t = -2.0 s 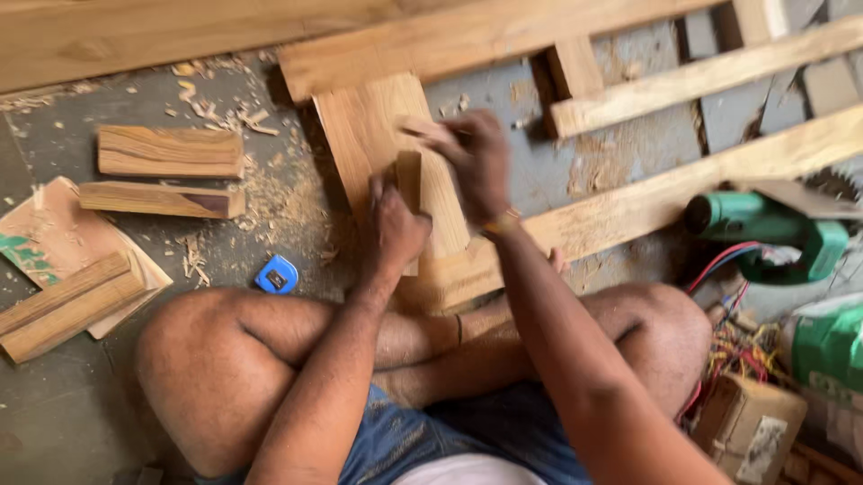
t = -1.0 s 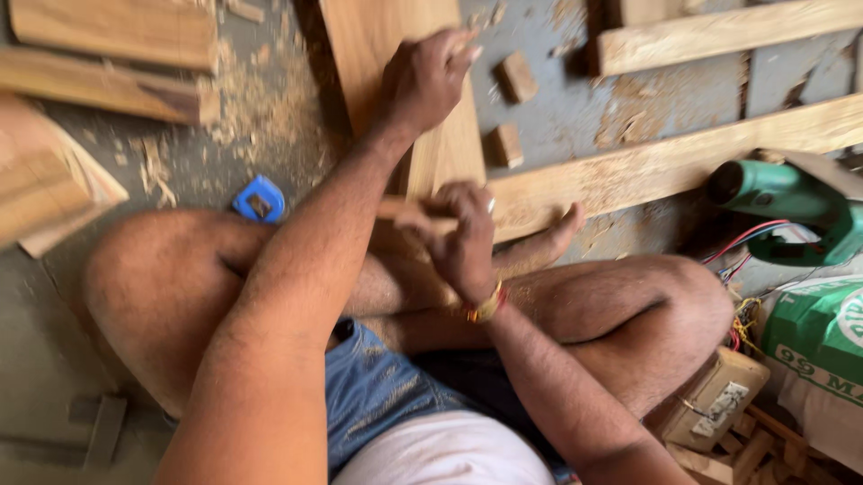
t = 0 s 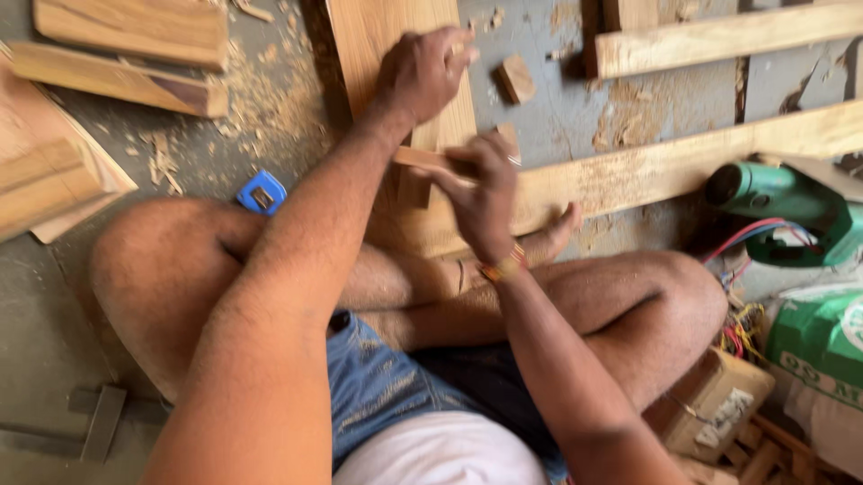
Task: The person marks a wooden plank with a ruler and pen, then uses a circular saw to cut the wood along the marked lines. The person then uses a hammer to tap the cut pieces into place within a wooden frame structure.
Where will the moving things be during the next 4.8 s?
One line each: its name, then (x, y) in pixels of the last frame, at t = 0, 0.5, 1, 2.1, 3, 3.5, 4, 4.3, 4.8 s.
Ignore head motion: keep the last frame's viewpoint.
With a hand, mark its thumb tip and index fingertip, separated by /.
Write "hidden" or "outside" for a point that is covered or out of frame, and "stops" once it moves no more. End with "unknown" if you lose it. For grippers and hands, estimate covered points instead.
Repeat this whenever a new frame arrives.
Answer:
small wooden marking gauge: (438, 162) (646, 161) (631, 178) (654, 181) (497, 134) (451, 97) (447, 61) (540, 88) (440, 203)
short brown wooden block: (423, 128) (425, 131) (411, 112) (159, 96) stops
short wooden block with pale edge: (43, 186) (43, 186) (43, 186) (8, 208) (462, 158) (441, 130) (439, 120) (433, 123) (447, 144)
left hand: (474, 45)/(466, 31) (478, 48)/(474, 27) (429, 131)/(382, 48) (8, 221)/outside (446, 170)/(410, 132) (445, 165)/(428, 129) (440, 164)/(415, 118) (448, 152)/(408, 104) (476, 56)/(494, 40)
right hand: (438, 163)/(462, 151) (648, 162)/(660, 161) (620, 179)/(648, 178) (642, 183)/(668, 181) (499, 152)/(506, 128) (433, 106)/(458, 90) (434, 78)/(459, 59) (529, 92)/(539, 86) (426, 214)/(448, 197)

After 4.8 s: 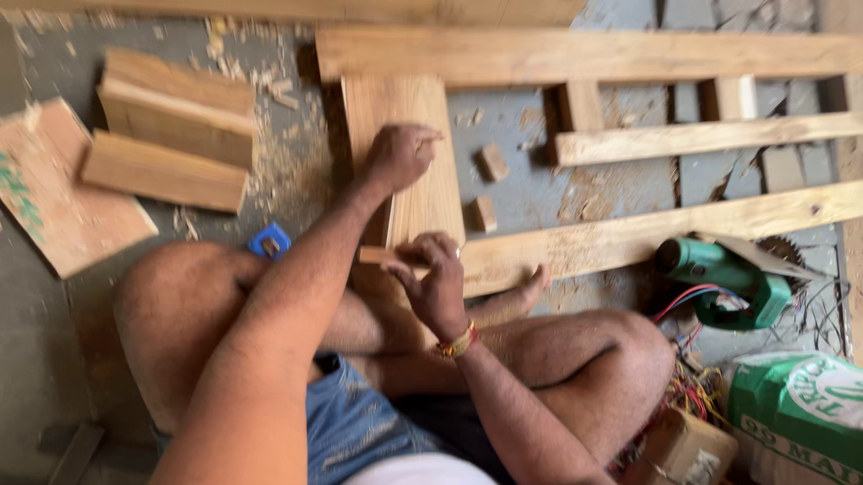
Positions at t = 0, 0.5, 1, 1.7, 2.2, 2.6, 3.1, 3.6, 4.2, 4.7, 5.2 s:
small wooden marking gauge: (398, 256) (383, 236) (378, 230) (560, 248) (516, 220) (428, 191) (428, 121) (412, 130) (413, 263) (401, 229) (395, 233)
short wooden block with pale edge: (401, 205) (391, 191) (388, 187) (412, 209) (430, 218) (417, 213) (417, 173) (407, 181) (412, 207) (405, 202) (404, 199)
left hand: (427, 144)/(441, 133) (418, 115)/(436, 114) (408, 115)/(428, 111) (438, 153)/(426, 134) (427, 272)/(403, 208) (431, 233)/(412, 204) (418, 201)/(402, 161) (413, 203)/(396, 173) (452, 160)/(438, 121) (437, 136)/(442, 124) (434, 123)/(442, 110)
right hand: (386, 266)/(405, 252) (369, 248)/(394, 225) (364, 234)/(391, 211) (555, 250)/(566, 246) (508, 224)/(516, 216) (424, 199)/(440, 190) (409, 129)/(442, 124) (409, 137)/(431, 127) (409, 268)/(425, 254) (386, 245)/(405, 231) (387, 238)/(405, 226)

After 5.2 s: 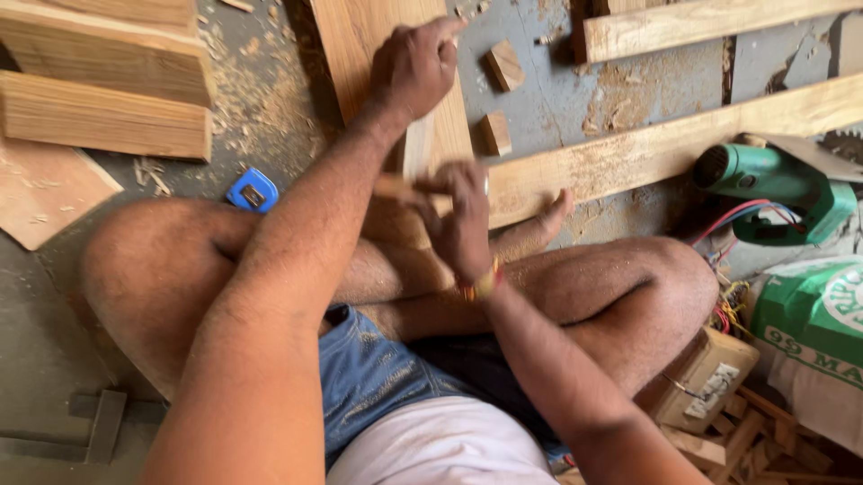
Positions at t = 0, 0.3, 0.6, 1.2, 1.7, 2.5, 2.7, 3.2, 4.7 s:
small wooden marking gauge: (411, 190) (425, 153) (547, 158) (452, 288) outside outside stops
short brown wooden block: (105, 117) (105, 117) (105, 117) (105, 117) (105, 117) (105, 117) (105, 117) (91, 95) (104, 39)
short wooden block with pale edge: (418, 137) (415, 130) (413, 138) (425, 123) (425, 123) (425, 123) (425, 123) (276, 65) outside
short wooden block with dark streak: (105, 57) (105, 57) (105, 57) (105, 57) (105, 57) (105, 57) (105, 57) (105, 57) (120, 14)
short wooden block with wavy grain: (119, 12) (119, 12) (119, 12) (119, 12) (119, 12) (119, 12) (119, 12) (119, 12) outside
left hand: (454, 37)/(464, 17) (455, 49)/(461, 36) (461, 61)/(460, 41) (439, 275)/(426, 205) outside (80, 401)/(8, 373) (87, 155)/outside (75, 106)/outside (85, 11)/(35, 13)
right hand: (402, 195)/(422, 180) (412, 169)/(430, 157) (539, 162)/(555, 156) (465, 230)/(459, 213) (480, 206)/(488, 196) (424, 196)/(465, 136) (398, 190)/(468, 140) (313, 130)/(298, 85) (166, 127)/outside

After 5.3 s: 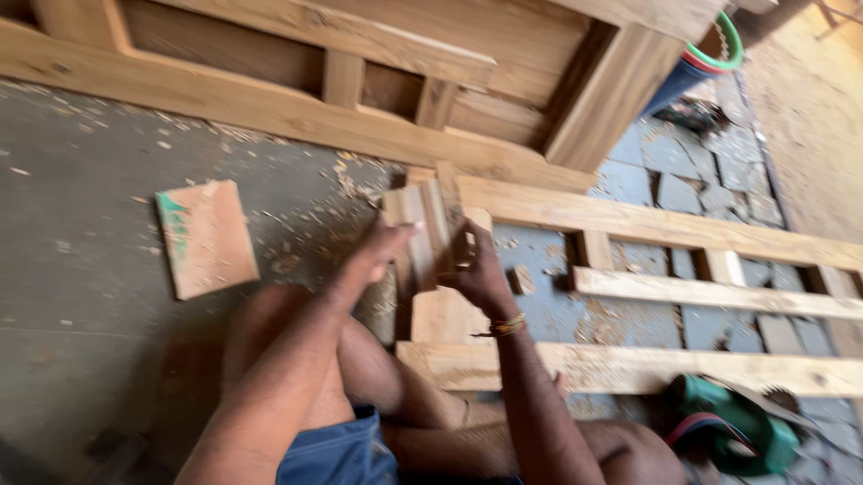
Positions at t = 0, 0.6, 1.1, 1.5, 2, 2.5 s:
short brown wooden block: (398, 242) (437, 263) (446, 290) stops
short wooden block with pale edge: (450, 209) (481, 234) (487, 254) stops
short wooden block with dark streak: (415, 236) (453, 250) (461, 275) stops
short wooden block with wavy grain: (433, 226) (467, 241) (474, 264) stops
left hand: (416, 227)/(401, 210) (421, 252)/(414, 252) (204, 367)/(174, 331) outside/(176, 447) (220, 462)/(202, 422) (267, 468)/(246, 430)
right hand: (441, 279)/(466, 225) (426, 285)/(482, 235) (454, 322)/(493, 265) (434, 330)/(471, 269) (435, 315)/(464, 255) (428, 292)/(445, 232)

